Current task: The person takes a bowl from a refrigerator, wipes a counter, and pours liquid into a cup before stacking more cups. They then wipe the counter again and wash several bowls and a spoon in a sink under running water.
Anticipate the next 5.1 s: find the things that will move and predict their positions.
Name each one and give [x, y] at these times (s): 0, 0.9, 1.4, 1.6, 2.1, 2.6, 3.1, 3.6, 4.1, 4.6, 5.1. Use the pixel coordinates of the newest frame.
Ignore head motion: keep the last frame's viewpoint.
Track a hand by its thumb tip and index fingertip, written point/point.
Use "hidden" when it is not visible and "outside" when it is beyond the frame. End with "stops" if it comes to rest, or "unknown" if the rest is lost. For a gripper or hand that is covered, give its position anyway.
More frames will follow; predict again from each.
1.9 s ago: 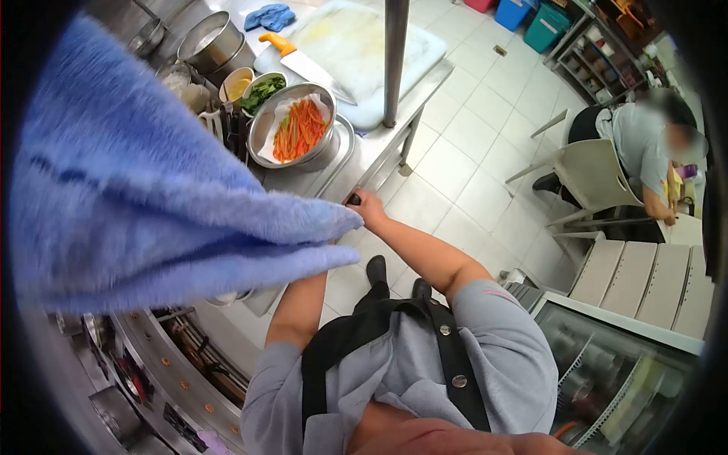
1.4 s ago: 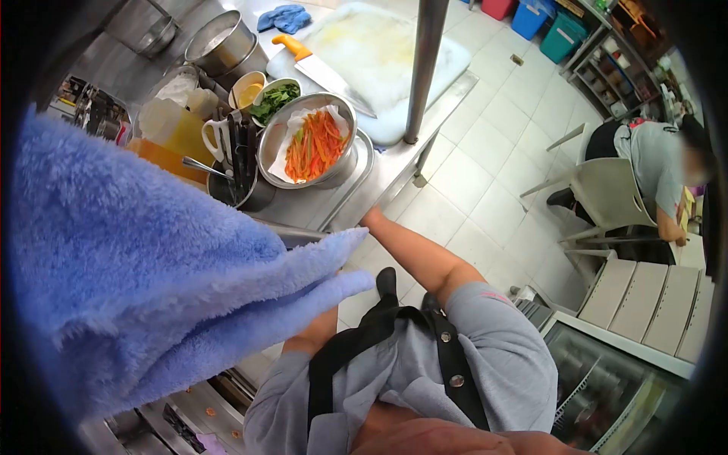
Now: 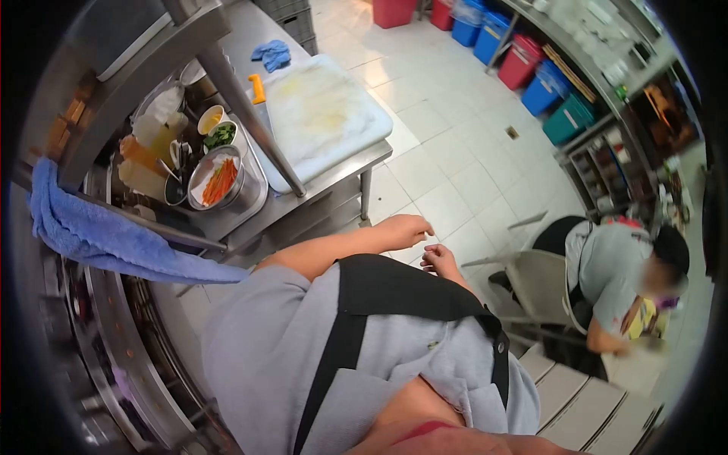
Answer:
blue cloth: [272, 55] [272, 55] [272, 55] [272, 55] [274, 53] [262, 72] [237, 23] [237, 24] [241, 25] [231, 29] [202, 57]
perforated steel colander: hidden hidden hidden [189, 27] [189, 27] [189, 27] [189, 27] [187, 26] [215, 15] [261, 31] [249, 39]
steel bowl: hidden hidden hidden hidden [201, 23] [201, 23] [201, 23] [203, 25] [216, 28] [235, 34] [262, 43]
left hand: [427, 240]/[427, 236] [361, 47]/[354, 43] [311, 47]/[299, 46] [287, 52]/[271, 51] [288, 39]/[268, 41] [285, 37]/[275, 37] [235, 5]/[224, 13] [195, 26]/[192, 34] [228, 21]/[222, 27] [291, 28]/[286, 37] [268, 36]/[277, 49]
right hand: [426, 253]/[426, 249] [494, 151]/[494, 153] [453, 76]/[453, 78] [413, 53]/[410, 55] [286, 29]/[273, 28] [266, 51]/[252, 54] [235, 16]/[231, 12] [239, 17]/[230, 15] [239, 21]/[231, 19] [234, 25]/[231, 21] [212, 43]/[200, 46]

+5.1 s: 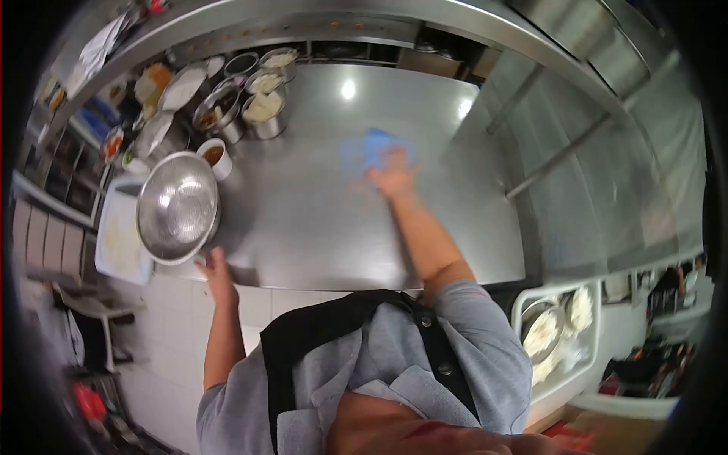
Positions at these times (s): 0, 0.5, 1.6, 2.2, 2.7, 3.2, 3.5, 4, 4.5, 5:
blue cloth: [381, 156] [456, 157] [479, 96] [389, 142] [479, 127] [315, 211] [495, 197] [285, 261] [423, 218] [244, 231]
left hand: [220, 251]/[202, 254] [259, 248]/[233, 239] [252, 265]/[248, 251] [254, 262]/[250, 248] [251, 252]/[245, 238] [258, 250]/[247, 238] [258, 248]/[245, 239] [253, 262]/[245, 248] [273, 376]/[274, 367] [242, 389]/[242, 384]
right hand: [370, 171]/[383, 149] [430, 164]/[455, 148] [463, 94]/[470, 95] [369, 127]/[361, 108] [458, 128]/[468, 120] [331, 238]/[313, 219] [483, 207]/[499, 195] [294, 295]/[280, 274] [400, 245]/[413, 218] [241, 265]/[238, 234]

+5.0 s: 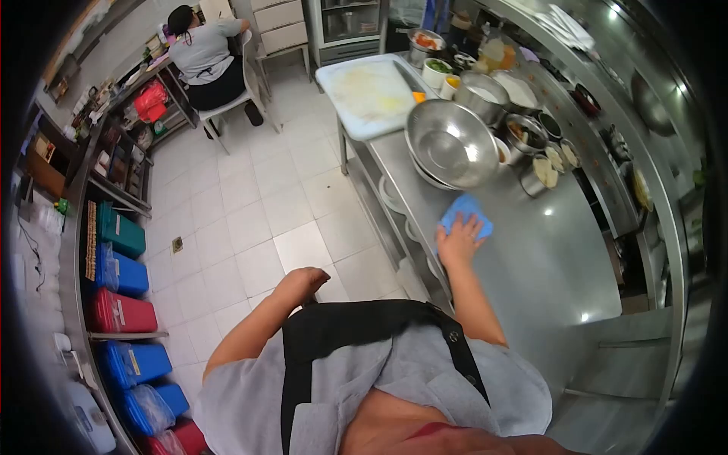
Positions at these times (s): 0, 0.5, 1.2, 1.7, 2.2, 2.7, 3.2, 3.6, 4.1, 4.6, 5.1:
blue cloth: [466, 217] [464, 215] [463, 230] [399, 162] [407, 139] [406, 126] stops
perforated steel colander: [452, 142] [452, 142] [452, 142] [452, 142] [452, 142] [452, 142] [452, 142] [443, 143] [430, 144] [310, 55] [404, 58]
steel bowl: [430, 177] [430, 177] [430, 177] [430, 177] [430, 177] [430, 177] hidden hidden hidden [323, 91] [402, 73]
left hand: [324, 282]/[327, 278] [251, 211]/[242, 214] [280, 128]/[283, 127] [287, 89]/[293, 89] [294, 59]/[302, 60] [329, 39]/[335, 40] [370, 36]/[377, 38] [374, 37]/[381, 39] [382, 41]/[389, 45] [390, 36]/[396, 40] [405, 31]/[409, 35]
right hand: [442, 230]/[463, 214] [438, 207]/[465, 208] [447, 213]/[467, 223] [397, 147]/[406, 168] [409, 125]/[414, 148] [403, 123]/[403, 133] [412, 102]/[408, 127] [453, 146]/[453, 159] [410, 139]/[415, 152] [297, 55]/[297, 57] [381, 52]/[381, 58]

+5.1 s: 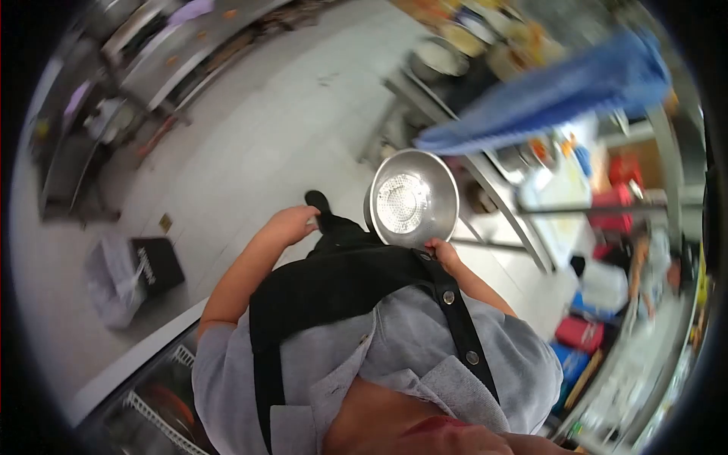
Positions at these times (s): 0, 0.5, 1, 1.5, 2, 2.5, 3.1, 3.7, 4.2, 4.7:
perforated steel colander: [414, 199] [198, 122] [87, 167] [50, 162] [30, 168] [57, 142] [65, 138] stops
dark scouring pad: hidden hidden hidden hidden hidden [33, 146] [33, 146] [37, 143] hidden [51, 146]
left hand: [314, 228]/[316, 215] [183, 227]/[178, 222] [74, 194]/[76, 197] [52, 187]/[54, 187] [33, 186]/[34, 187] [55, 152]/[56, 153] [46, 146]/[43, 146] [38, 147]/[39, 141] unknown
right hand: [426, 244]/[423, 242] [230, 123]/[233, 125] [114, 152]/[118, 152] [63, 134]/[69, 139] [67, 121]/[67, 112] [73, 106]/[76, 95] [75, 104]/[78, 93] [79, 96]/[81, 85] [52, 117]/[51, 111] [42, 136]/[43, 134]

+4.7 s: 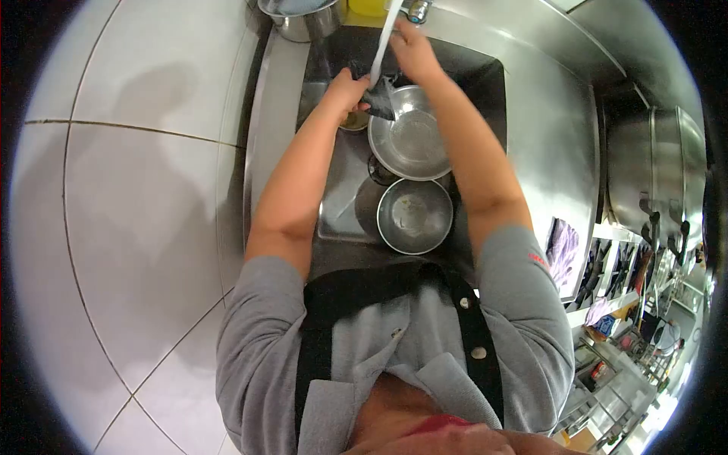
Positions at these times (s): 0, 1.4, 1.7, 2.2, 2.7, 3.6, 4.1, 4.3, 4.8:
perforated steel colander: [413, 133] [414, 119] [423, 160] [430, 166] [427, 177] [417, 131] [413, 117] [422, 136] [397, 142]
dark scouring pad: [374, 94] [395, 115] [416, 169] [396, 134] [389, 119] [381, 145] [376, 148] [382, 155] [413, 99]
left hand: [372, 78]/[362, 76] [378, 122]/[377, 106] [385, 163]/[379, 137] [387, 166]/[388, 138] [379, 164]/[384, 138] [376, 134]/[376, 102] [366, 122]/[367, 109] [377, 119]/[374, 112] [388, 111]/[385, 116]
right hand: [382, 37]/[380, 24] [375, 118]/[385, 97] [402, 167]/[414, 152] [383, 143]/[397, 119] [385, 124]/[389, 123] [366, 153]/[377, 131] [376, 158]/[387, 142] [389, 172]/[390, 148] [413, 118]/[425, 96]

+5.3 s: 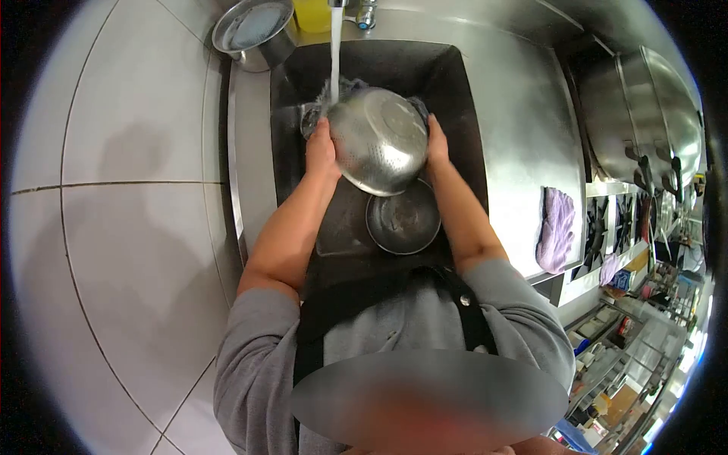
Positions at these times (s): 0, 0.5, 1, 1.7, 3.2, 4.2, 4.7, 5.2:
perforated steel colander: [377, 141] [373, 162] [361, 182] [378, 231] [398, 206] stops
steel bowl: [403, 221] [403, 221] [403, 221] [397, 131] [379, 127] [375, 115] [376, 125] [373, 120]
dark scouring pad: [419, 109] [362, 110] [423, 170] [415, 101] [352, 99] [372, 107] [382, 111] [344, 122]
left hand: [321, 117]/[337, 117] [339, 123]/[351, 127] [361, 171]/[336, 174] [385, 271]/[385, 262] [355, 145]/[333, 114] [351, 118]/[340, 97] [341, 137]/[342, 100] [344, 132]/[331, 106]
right hand: [431, 118]/[419, 116] [375, 121]/[374, 103] [425, 176]/[431, 165] [420, 119]/[424, 97] [354, 105]/[361, 77] [335, 119]/[341, 101] [387, 120]/[378, 114] [348, 129]/[348, 118]

